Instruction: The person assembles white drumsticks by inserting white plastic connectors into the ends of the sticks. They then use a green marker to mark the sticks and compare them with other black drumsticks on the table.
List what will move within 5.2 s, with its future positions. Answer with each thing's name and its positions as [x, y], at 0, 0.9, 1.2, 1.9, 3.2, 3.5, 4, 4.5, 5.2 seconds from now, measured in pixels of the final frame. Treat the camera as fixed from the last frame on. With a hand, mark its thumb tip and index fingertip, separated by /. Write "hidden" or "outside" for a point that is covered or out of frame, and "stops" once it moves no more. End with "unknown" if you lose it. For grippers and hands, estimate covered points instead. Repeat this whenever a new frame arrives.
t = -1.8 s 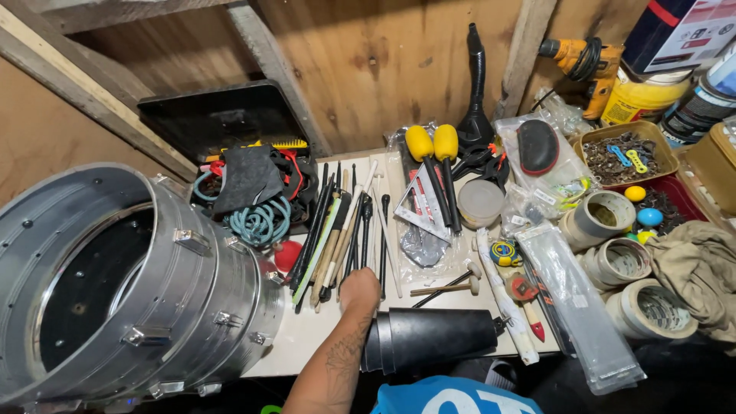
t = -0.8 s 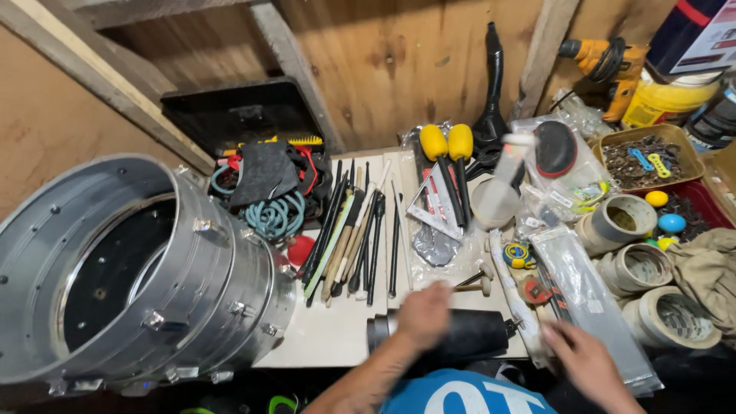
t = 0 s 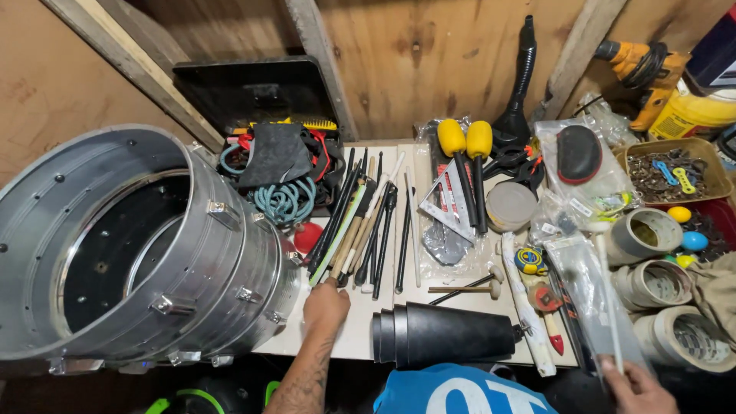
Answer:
white mallet drumstick: [609, 305] [575, 322] [573, 322] [488, 223] [484, 268] [463, 266] [456, 247] [424, 263] [441, 303]
white mallet drumstick: [371, 216] [371, 216] [370, 238] [352, 239] [475, 288] [458, 276] [448, 249] [417, 267] [462, 301]
black drumstick: [374, 236] [374, 236] [367, 255] [431, 264] stops
left hand: [344, 293]/[337, 284] [375, 295]/[369, 310] [346, 309]/[333, 321] [291, 214]/[290, 199] [429, 251]/[424, 219] [400, 209]/[398, 191] [455, 228]/[461, 230] [416, 263]/[394, 282] [422, 315]/[419, 307]
right hand: [605, 360]/[605, 363] [576, 364]/[576, 370] [571, 362]/[570, 364] [501, 271]/[490, 264] [499, 313]/[490, 315] [486, 320]/[477, 321] [463, 276]/[452, 279] [483, 328]/[486, 336] [657, 249]/[652, 246]

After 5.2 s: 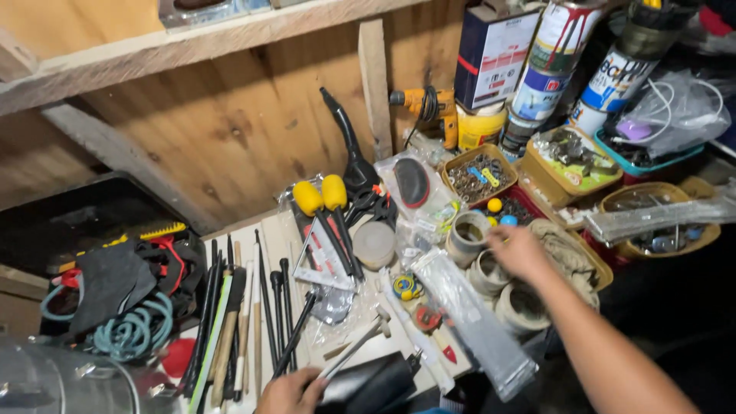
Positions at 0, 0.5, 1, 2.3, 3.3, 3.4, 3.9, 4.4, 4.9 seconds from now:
white mallet drumstick: [342, 359] [354, 341] [368, 321] [362, 324] [407, 318] [395, 266] [352, 284] [312, 292] [323, 299]
white mallet drumstick: [353, 351] [367, 336] [383, 320] [376, 327] [402, 326] [390, 269] [343, 290] [299, 297] [313, 303]
yellow ball: [495, 205] [490, 204] [483, 201] [482, 254] [504, 231] stops
right hand: [490, 239]/[488, 237] [481, 207]/[499, 206] [479, 217]/[480, 192] [479, 269]/[475, 245] [413, 333]/[407, 331] [421, 318]/[415, 325] [389, 344]/[377, 345] [418, 350]/[412, 341] [406, 350]/[397, 332]

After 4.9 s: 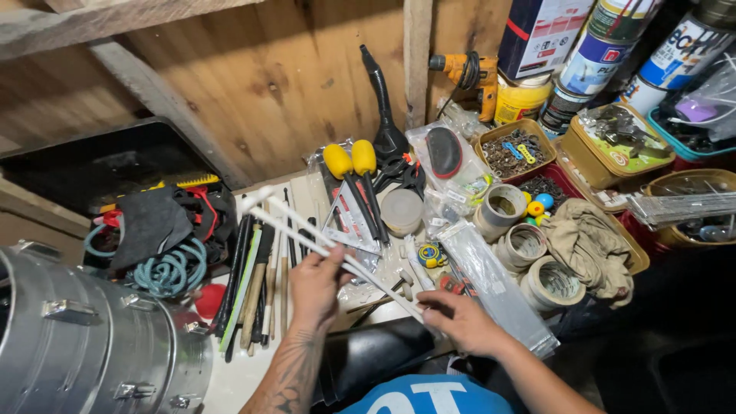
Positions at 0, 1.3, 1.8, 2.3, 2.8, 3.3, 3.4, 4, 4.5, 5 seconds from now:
white mallet drumstick: [347, 260] [438, 249] [463, 268] [442, 269] [435, 269] [430, 273] [429, 276] [440, 233] [432, 243] [427, 249]
white mallet drumstick: [338, 262] [428, 252] [451, 267] [430, 273] [427, 278] [423, 279] [423, 281] [415, 255] [402, 269] [375, 248]
small wooden-handled mallet: hidden [388, 292] [381, 282] [381, 237] [381, 236] [380, 235] [380, 232] [365, 207] [345, 216] [312, 211]
left hand: [341, 248]/[344, 250] [407, 287]/[400, 282] [378, 289]/[377, 289] [390, 241]/[391, 237] [396, 244]/[390, 233] [397, 243]/[388, 236] [397, 240]/[389, 233] [377, 206]/[370, 199] [346, 212]/[345, 204] [311, 205]/[312, 202]
right hand: [425, 315]/[416, 299] [449, 277]/[442, 274] [464, 292]/[459, 287] [445, 297]/[439, 290] [437, 299]/[433, 297] [435, 302]/[431, 305] [434, 302]/[427, 298] [441, 242]/[432, 242] [439, 249]/[423, 253] [426, 246]/[408, 250]

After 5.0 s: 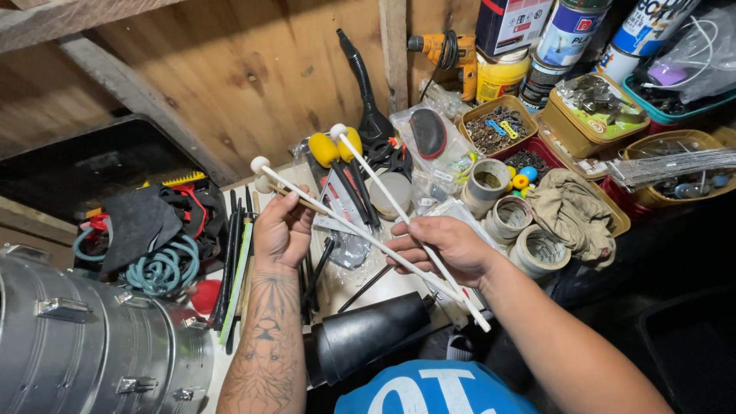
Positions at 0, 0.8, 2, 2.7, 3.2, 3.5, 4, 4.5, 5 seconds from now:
white mallet drumstick: [412, 229] [400, 227] [406, 251] [400, 253] [418, 264] [437, 250] [454, 264] [443, 260] [440, 267]
white mallet drumstick: [362, 233] [390, 239] [408, 263] [403, 271] [391, 261] [428, 254] [444, 268] [433, 266] [428, 268]
small wooden-handled mallet: [297, 201] [346, 199] [365, 222] [351, 234] [336, 232] [342, 247] [315, 278] [292, 290] [312, 287]
left hand: [296, 195]/[296, 192] [364, 204]/[354, 190] [401, 225]/[398, 219] [392, 239]/[388, 250] [374, 229]/[372, 239] [349, 249]/[341, 264] [314, 290]/[310, 305] [294, 304]/[296, 301] [307, 299]/[308, 311]
right hand: [410, 226]/[394, 232] [395, 233]/[388, 237] [403, 258]/[403, 267] [400, 260]/[392, 264] [417, 269]/[407, 269] [440, 268]/[434, 271] [459, 284]/[451, 281] [450, 282]/[447, 285] [445, 285]/[442, 289]

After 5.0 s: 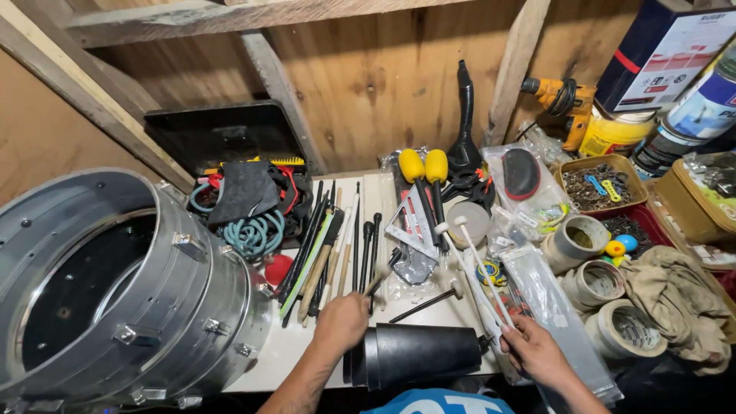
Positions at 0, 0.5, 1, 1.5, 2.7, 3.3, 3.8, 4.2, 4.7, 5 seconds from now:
white mallet drumstick: [503, 307] [503, 300] [478, 290] [469, 286] [491, 287] [449, 273] [454, 280] [470, 284] [632, 360] outside
white mallet drumstick: [490, 305] [491, 302] [469, 293] [460, 289] [383, 269] [439, 281] [442, 284] [461, 292] [619, 357] outside
small wooden-handled mallet: [371, 287] [376, 270] [405, 279] hidden [461, 312] hidden hidden hidden hidden hidden
left hand: [367, 297]/[363, 308] [380, 283]/[384, 295] [411, 281]/[422, 291] [441, 274]/[437, 273] [389, 269]/[394, 265] [449, 286]/[445, 280] [445, 263]/[445, 264] [468, 260]/[467, 267] [500, 284]/[499, 280] [559, 298]/[554, 292]
right hand: [504, 328]/[500, 331] [504, 324]/[501, 329] [479, 307]/[479, 317] [468, 296]/[459, 294] [494, 304]/[482, 303] [455, 296]/[445, 288] [457, 307]/[449, 304] [471, 309]/[463, 316] [621, 359]/[609, 348] outside

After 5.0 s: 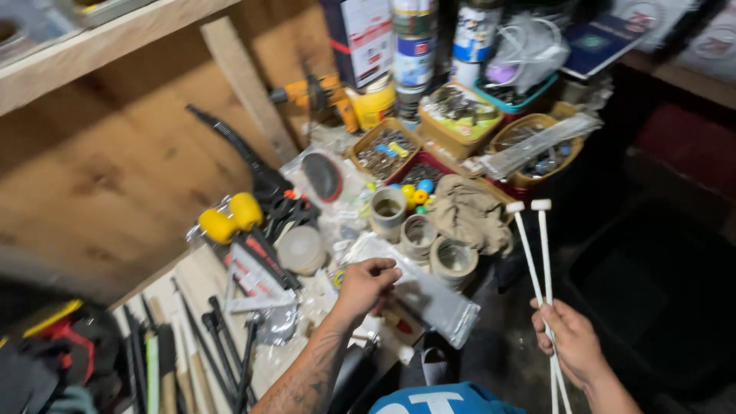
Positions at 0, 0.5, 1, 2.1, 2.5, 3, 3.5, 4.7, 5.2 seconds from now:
white mallet drumstick: [550, 305] [599, 328] [623, 328] hidden hidden hidden [617, 324] [462, 308] [459, 308]
white mallet drumstick: [541, 305] [588, 330] [611, 327] hidden hidden hidden [603, 325] [458, 316] [455, 316]
beige cloth rag: [471, 214] [464, 214] [461, 182] [330, 110] [328, 144] stops
green marker: hidden hidden hidden [492, 226] [492, 226] [489, 229] hidden [303, 312] [326, 335]
left hand: [399, 271]/[396, 266] [483, 226]/[484, 216] [462, 166]/[447, 160] [304, 81]/[288, 82] [319, 148]/[305, 142] [481, 224]/[476, 230] [480, 213]/[460, 209] [316, 316]/[312, 305] [328, 358]/[320, 346]
right hand: [544, 307]/[532, 305] [594, 345]/[581, 341] [617, 345]/[607, 338] unknown

